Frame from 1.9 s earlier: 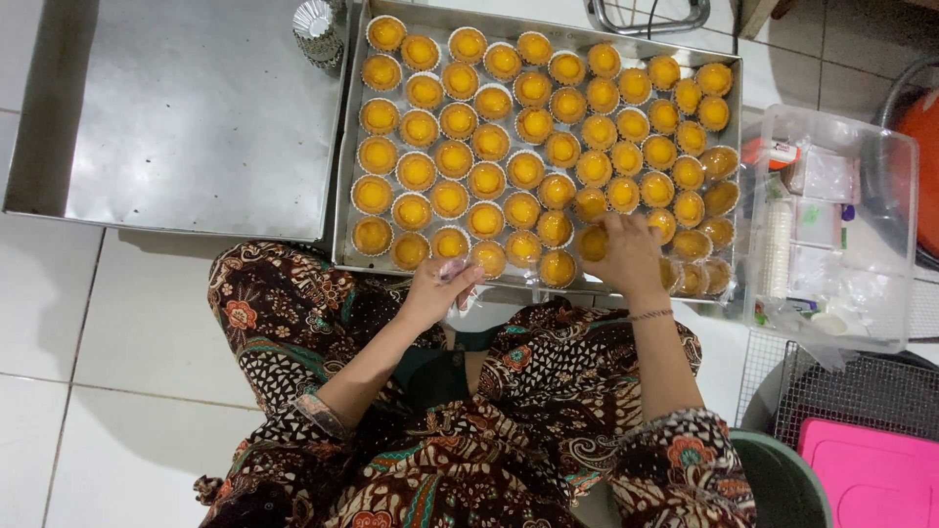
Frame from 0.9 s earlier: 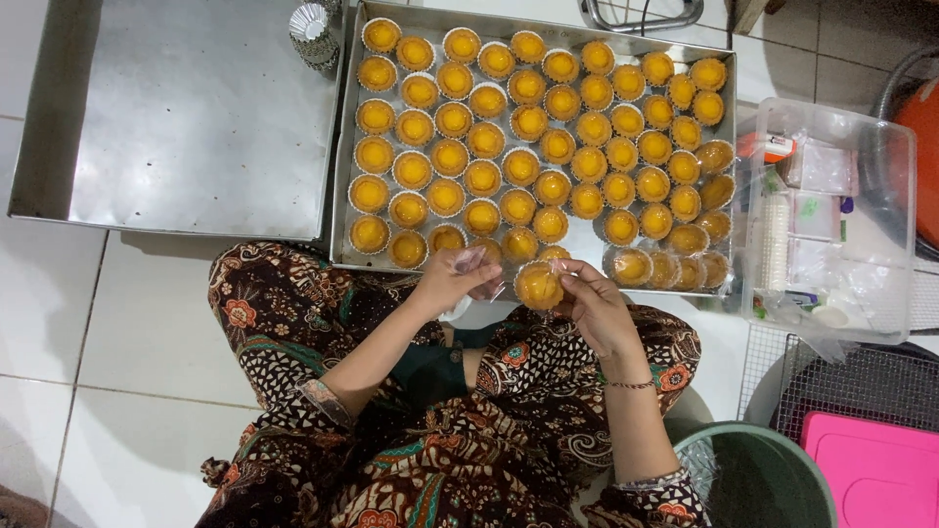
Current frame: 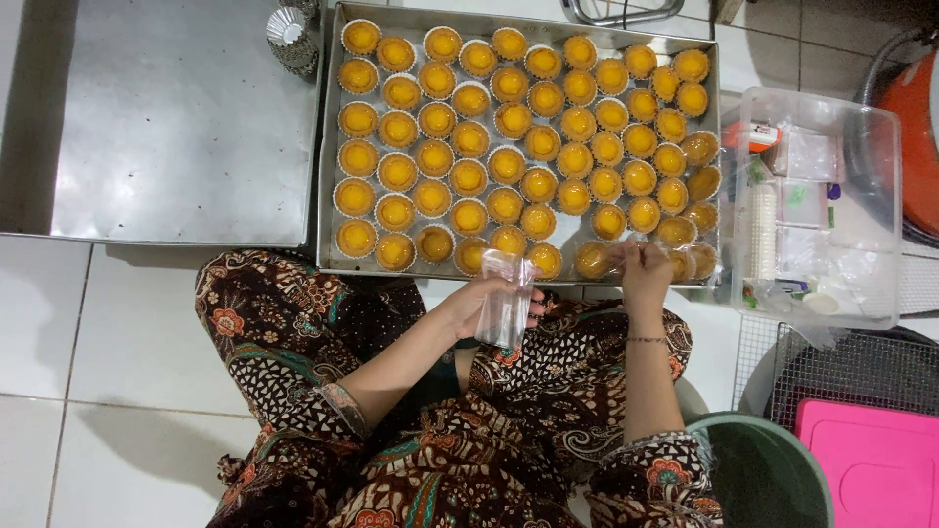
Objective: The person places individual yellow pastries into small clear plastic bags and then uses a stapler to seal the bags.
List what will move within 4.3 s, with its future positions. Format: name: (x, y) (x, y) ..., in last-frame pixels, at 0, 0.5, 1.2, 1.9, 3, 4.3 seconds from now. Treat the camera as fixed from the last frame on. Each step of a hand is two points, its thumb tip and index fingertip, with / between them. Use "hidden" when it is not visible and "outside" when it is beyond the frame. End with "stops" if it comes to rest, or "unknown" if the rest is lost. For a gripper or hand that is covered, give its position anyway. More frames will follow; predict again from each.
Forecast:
yellow pastry tart: (543, 261) (543, 261) (543, 261) (553, 256) (501, 277) (564, 259)
bunch of clear plastic bags: (503, 299) (509, 313) (467, 292) (448, 285) (463, 289) (457, 311)
small clear plastic bag: hidden hidden (514, 287) (503, 273) (503, 277) (562, 256)
left hand: (520, 288)/(540, 278) (518, 329)/(535, 319) (501, 287)/(495, 285) (478, 271)/(476, 280) (499, 279)/(496, 273) (477, 295)/(483, 299)
right hand: (628, 242)/(621, 249) (526, 288)/(527, 273) (545, 264)/(548, 258) (537, 271)/(564, 245) (540, 263)/(526, 263) (566, 254)/(559, 259)

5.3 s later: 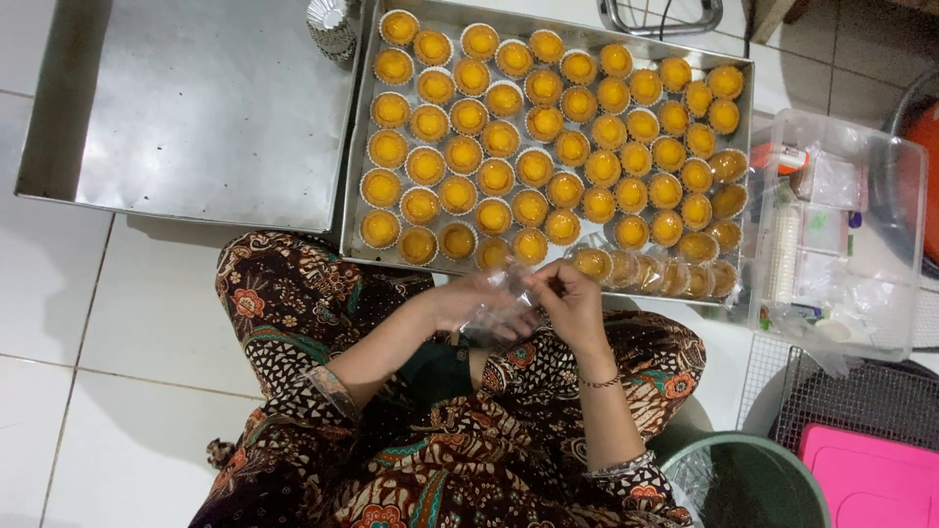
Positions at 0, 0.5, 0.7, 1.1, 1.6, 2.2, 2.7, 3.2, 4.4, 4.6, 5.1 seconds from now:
yellow pastry tart: (562, 226) (562, 226) (562, 226) (562, 226) (562, 226) (561, 225) (574, 231) (553, 275) (541, 289) (522, 293) (528, 278)
bunch of clear plastic bags: (499, 304) (517, 303) (508, 326) (484, 304) (485, 295) (453, 277) (449, 275) (455, 283) (452, 281) (458, 281) (480, 291)
small clear plastic bag: hidden hidden hidden (543, 293) (522, 296) (503, 291) (504, 265) (519, 273) (515, 279) (513, 287) (528, 278)
left hand: (510, 278)/(531, 298) (501, 322)/(541, 299) (526, 318)/(540, 307) (499, 295)/(515, 291) (514, 296)/(513, 290) (478, 265)/(477, 266) (471, 265)/(470, 261) (482, 272)/(481, 277) (473, 266)/(462, 286) (482, 269)/(480, 284) (508, 276)/(509, 271)
right hand: (524, 278)/(531, 280) (537, 278)/(541, 279) (524, 305)/(534, 289) (571, 287)/(577, 284) (533, 289)/(548, 279) (537, 229)/(582, 221) (551, 238)/(591, 219) (582, 264)/(563, 240) (566, 289)/(563, 264) (549, 287)/(549, 283) (570, 270)/(563, 279)

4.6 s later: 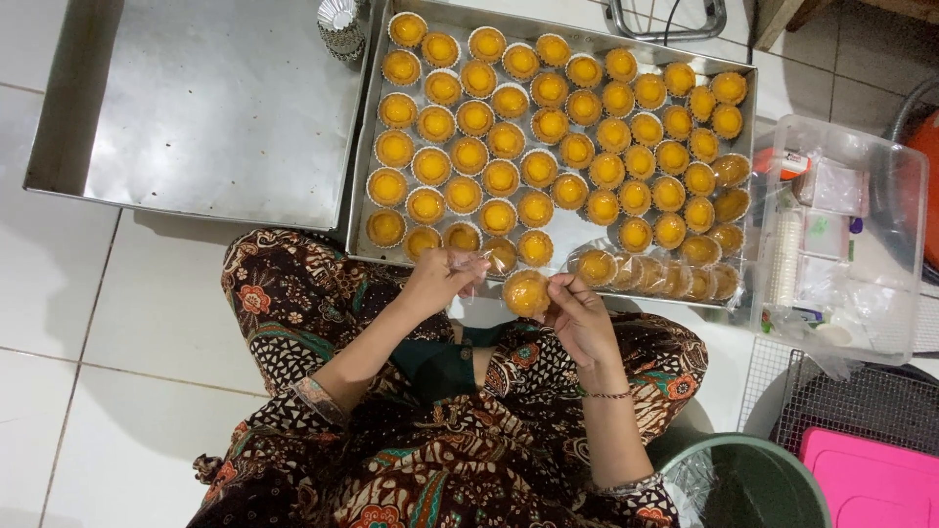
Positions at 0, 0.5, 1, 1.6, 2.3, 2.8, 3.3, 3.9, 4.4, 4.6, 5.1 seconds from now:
yellow pastry tart: (527, 292) (533, 277) (566, 263) stops
yellow pastry tart: (534, 248) (534, 248) (534, 248) (534, 248) (534, 248) (534, 248) (534, 248) (550, 251) (524, 279) (506, 280) (531, 271)
bunch of clear plastic bags: (464, 279) (486, 289) (509, 309) (466, 298) (443, 284) (448, 279) (453, 281) (447, 280) (452, 270) (454, 278) (462, 288)
small clear plastic bag: (518, 286) (533, 277) (566, 261) stops
small clear plastic bag: hidden hidden hidden (510, 289) (491, 291) (486, 286) (494, 285) (496, 272) (507, 274) (503, 280) (531, 271)
left hand: (488, 267)/(486, 282) (514, 275)/(514, 270) (523, 278)/(535, 278) (489, 283)/(494, 278) (465, 271)/(467, 277) (474, 276)/(471, 273) (477, 276)/(477, 264) (468, 258)/(466, 267) (475, 260)/(476, 258) (485, 267)/(485, 254) (493, 276)/(497, 267)
right hand: (554, 286)/(553, 282) (575, 269)/(568, 278) (563, 278)/(592, 248) (544, 284)/(556, 284) (520, 271)/(550, 237) (509, 264)/(504, 282) (540, 250)/(517, 274) (532, 267)/(555, 230) (552, 275)/(552, 257) (532, 276)/(533, 271) (579, 262)/(570, 273)

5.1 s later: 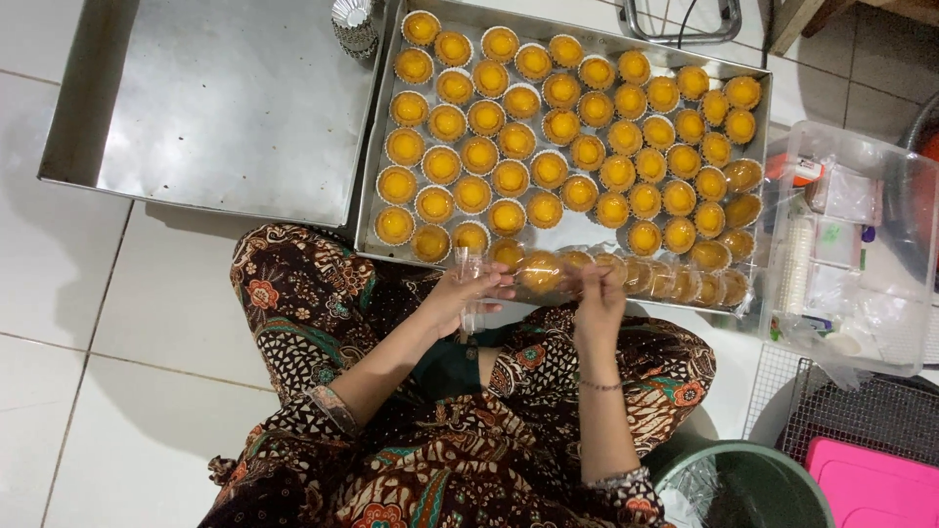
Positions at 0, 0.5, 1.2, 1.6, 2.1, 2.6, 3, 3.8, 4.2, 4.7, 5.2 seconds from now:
yellow pastry tart: (505, 255) (505, 255) (505, 255) (505, 255) (505, 255) (505, 255) (509, 255) (499, 284) (503, 280) (529, 262) (529, 262)
bunch of clear plastic bags: (471, 289) (500, 314) (488, 323) (484, 317) (421, 293) (444, 302) (419, 283) (445, 274) (464, 290) (480, 303) (438, 291)
small clear plastic bag: hidden hidden hidden hidden (497, 282) (481, 298) (470, 280) (493, 283) (504, 280) (529, 260) (529, 260)
left hand: (502, 277)/(506, 269) (520, 330)/(541, 295) (503, 316)/(528, 272) (490, 305)/(507, 266) (438, 270)/(453, 261) (458, 293)/(456, 298) (434, 267)/(437, 276) (472, 279)/(472, 267) (501, 283)/(500, 273) (493, 312)/(518, 299) (453, 273)/(455, 285)
right hand: (589, 265)/(579, 276) (516, 303)/(524, 256) (508, 310)/(524, 265) (507, 304)/(514, 270) (543, 276)/(542, 267) (512, 271)/(500, 303) (500, 271)/(526, 238) (523, 273)/(523, 272) (531, 271)/(529, 273) (496, 292)/(513, 258) (520, 255)/(511, 275)

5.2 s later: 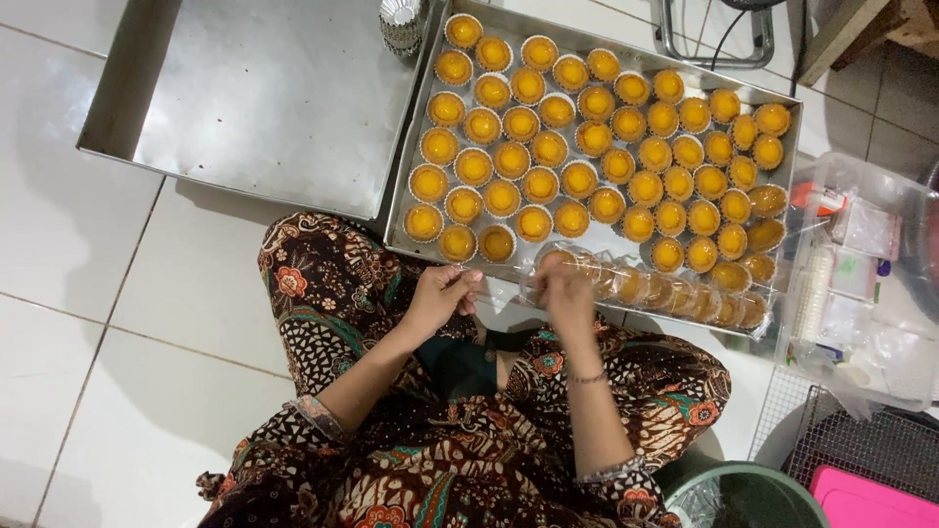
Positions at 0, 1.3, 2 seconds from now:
yellow pastry tart: (571, 220) (553, 283) (527, 301)
bunch of clear plastic bags: (464, 289) (481, 283) (490, 304)
small clear plastic bag: (506, 293) (529, 277) (529, 301)
left hand: (480, 272)/(480, 285) (501, 268)/(500, 274) (522, 294)/(520, 284)
right hand: (549, 260)/(539, 278) (574, 280)/(563, 247) (554, 294)/(551, 301)

